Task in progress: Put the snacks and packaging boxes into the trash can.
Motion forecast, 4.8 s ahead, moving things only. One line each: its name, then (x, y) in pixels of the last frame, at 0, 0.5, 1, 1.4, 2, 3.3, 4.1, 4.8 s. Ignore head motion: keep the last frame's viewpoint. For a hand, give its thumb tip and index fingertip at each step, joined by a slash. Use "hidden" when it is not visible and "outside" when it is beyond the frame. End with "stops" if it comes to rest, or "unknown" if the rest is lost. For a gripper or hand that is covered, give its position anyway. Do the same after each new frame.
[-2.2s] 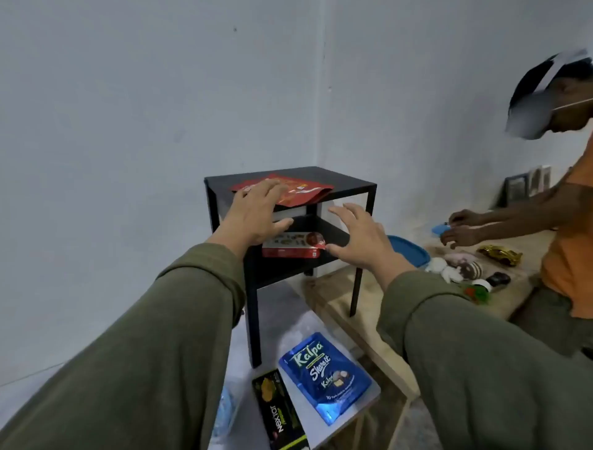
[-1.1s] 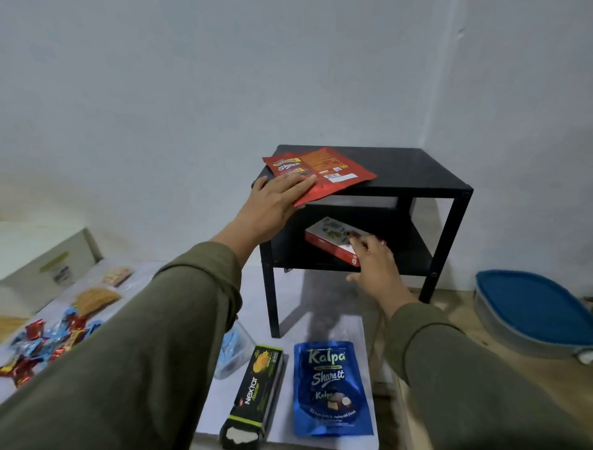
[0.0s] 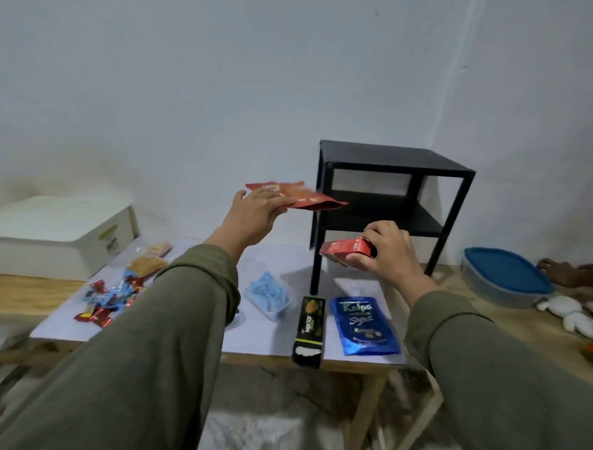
red snack pouch: (298, 197) (50, 268) outside outside outside outside hidden hidden
small red snack box: (347, 251) (140, 274) outside outside outside hidden hidden hidden
left hand: (283, 204)/(294, 197) (2, 261)/(17, 251) outside outside outside outside outside (194, 267)/(215, 231)
right hand: (348, 255)/(361, 235) (118, 277)/(144, 252) outside outside outside outside outside (216, 271)/(243, 246)

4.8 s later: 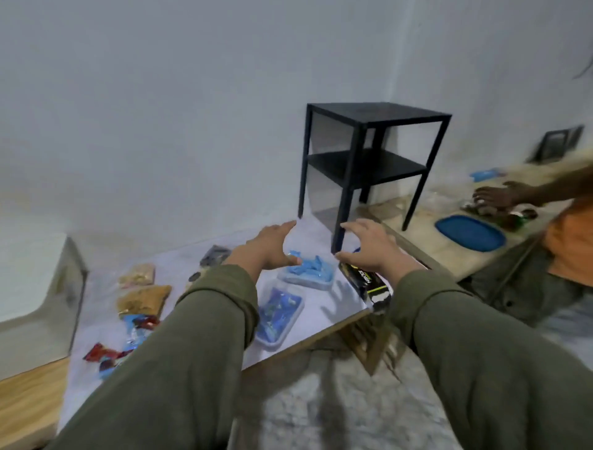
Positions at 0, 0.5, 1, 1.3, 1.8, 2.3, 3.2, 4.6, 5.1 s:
black Nextar box: (365, 282) (365, 282) (365, 282) (365, 282) (368, 286) (400, 275) (266, 354) hidden hidden
blue Kalpa pouch: hidden (389, 262) (389, 262) (389, 262) (396, 269) (413, 271) (292, 289) hidden hidden
left hand: (299, 260)/(292, 218) (372, 282)/(372, 245) (394, 306)/(378, 263) (390, 323)/(376, 278) (371, 312)/(372, 289) (410, 275)/(394, 259) (246, 326)/(231, 303) unknown
right hand: (336, 253)/(342, 222) (410, 279)/(418, 248) (407, 289)/(398, 258) (407, 306)/(393, 273) (404, 291)/(392, 279) (424, 262)/(412, 253) (305, 261)/(278, 242) unknown

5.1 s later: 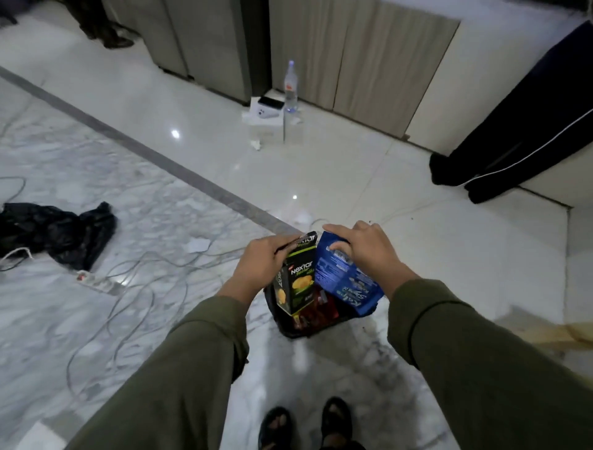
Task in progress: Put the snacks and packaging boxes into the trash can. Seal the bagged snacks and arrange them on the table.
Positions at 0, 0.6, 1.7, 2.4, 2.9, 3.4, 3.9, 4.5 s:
black Nextar box: (296, 276) (312, 291) hidden hidden hidden hidden hidden hidden
blue Kalpa pouch: (347, 274) (322, 305) (322, 305) hidden hidden hidden hidden hidden
left hand: (292, 245)/(300, 235) (314, 264)/(307, 235) outside unknown
right hand: (329, 239)/(325, 217) (332, 265)/(331, 234) outside unknown

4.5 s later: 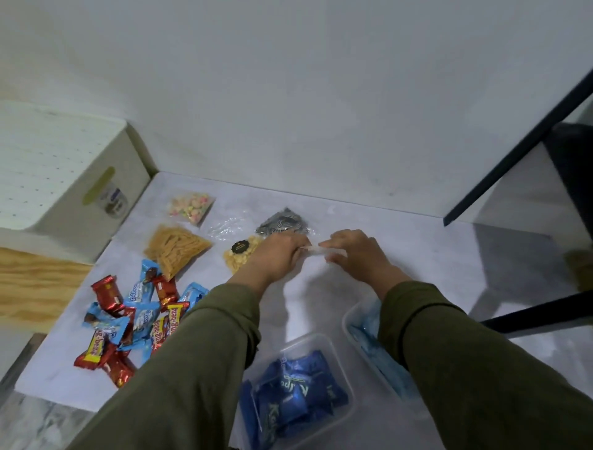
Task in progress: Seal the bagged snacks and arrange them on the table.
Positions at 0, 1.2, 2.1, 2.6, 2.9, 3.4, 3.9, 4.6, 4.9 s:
clear bag of dark cookies: (285, 225) (250, 225) (274, 211) (274, 203) (294, 203) (296, 214) (314, 190) (297, 179) (286, 178)
left hand: (303, 247)/(305, 249) (242, 135)/(241, 140) (259, 115)/(262, 119) (275, 107)/(278, 111) (291, 112)/(299, 119) (307, 115)/(311, 125) (328, 124)/(308, 123) (301, 138)/(305, 106) (294, 134)/(297, 102)
right hand: (324, 255)/(320, 243) (255, 137)/(259, 141) (286, 118)/(285, 126) (301, 118)/(300, 123) (333, 126)/(323, 133) (331, 129)/(326, 135) (345, 136)/(337, 147) (315, 132)/(314, 140) (296, 134)/(311, 137)

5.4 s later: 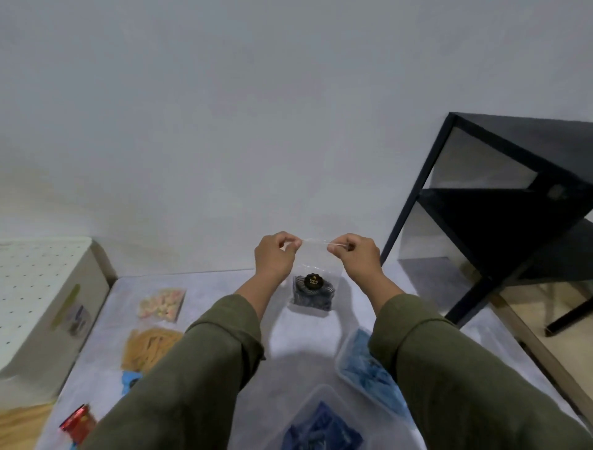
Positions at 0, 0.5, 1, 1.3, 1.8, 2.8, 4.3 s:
clear bag of dark cookies: (314, 287) (328, 269) (325, 259) stops
clear bag of pale yellow snacks: (237, 338) (237, 338) (237, 338) (237, 338) (237, 338) (238, 337) (269, 261)
left hand: (298, 239)/(299, 242) (318, 238)/(320, 240) (312, 224)/(312, 224) (308, 226)/(293, 223) (245, 266)/(228, 263) (208, 310)/(211, 302) (271, 206)/(274, 208)
right hand: (330, 246)/(330, 245) (345, 239)/(345, 239) (343, 226)/(345, 227) (339, 230)/(351, 221) (287, 262)/(308, 247) (226, 304)/(231, 281) (281, 209)/(281, 214)

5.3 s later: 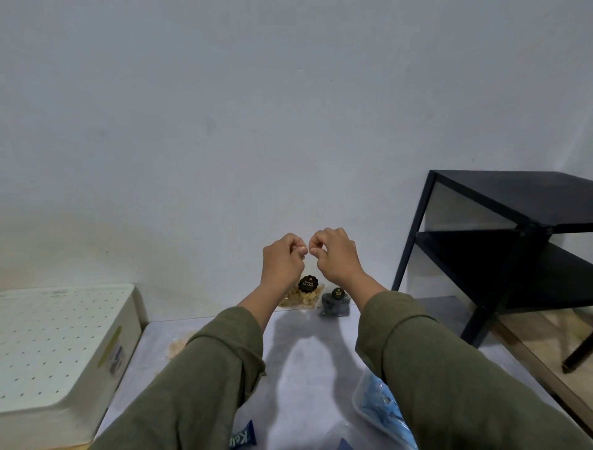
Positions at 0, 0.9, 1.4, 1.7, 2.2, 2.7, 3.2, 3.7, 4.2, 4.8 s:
clear bag of pale yellow snacks: (303, 291) (299, 299) (305, 301) (313, 302) (318, 299) (312, 302) (308, 291) (307, 292) (299, 298) (290, 297)
left hand: (298, 247)/(304, 250) (298, 252)/(302, 254) (303, 249)/(308, 252) (304, 251)/(310, 255) (316, 251)/(319, 255) (314, 256)/(314, 257) (312, 253)/(303, 253) (312, 258)/(302, 251) (308, 256)/(298, 249) (293, 260)/(286, 250)
right hand: (316, 248)/(311, 252) (313, 255)/(309, 258) (317, 257)/(317, 258) (332, 261)/(327, 262) (340, 258)/(334, 259) (327, 256)/(322, 261) (330, 258)/(324, 260) (317, 267)/(320, 267) (313, 260)/(313, 266) (298, 277)/(305, 269)

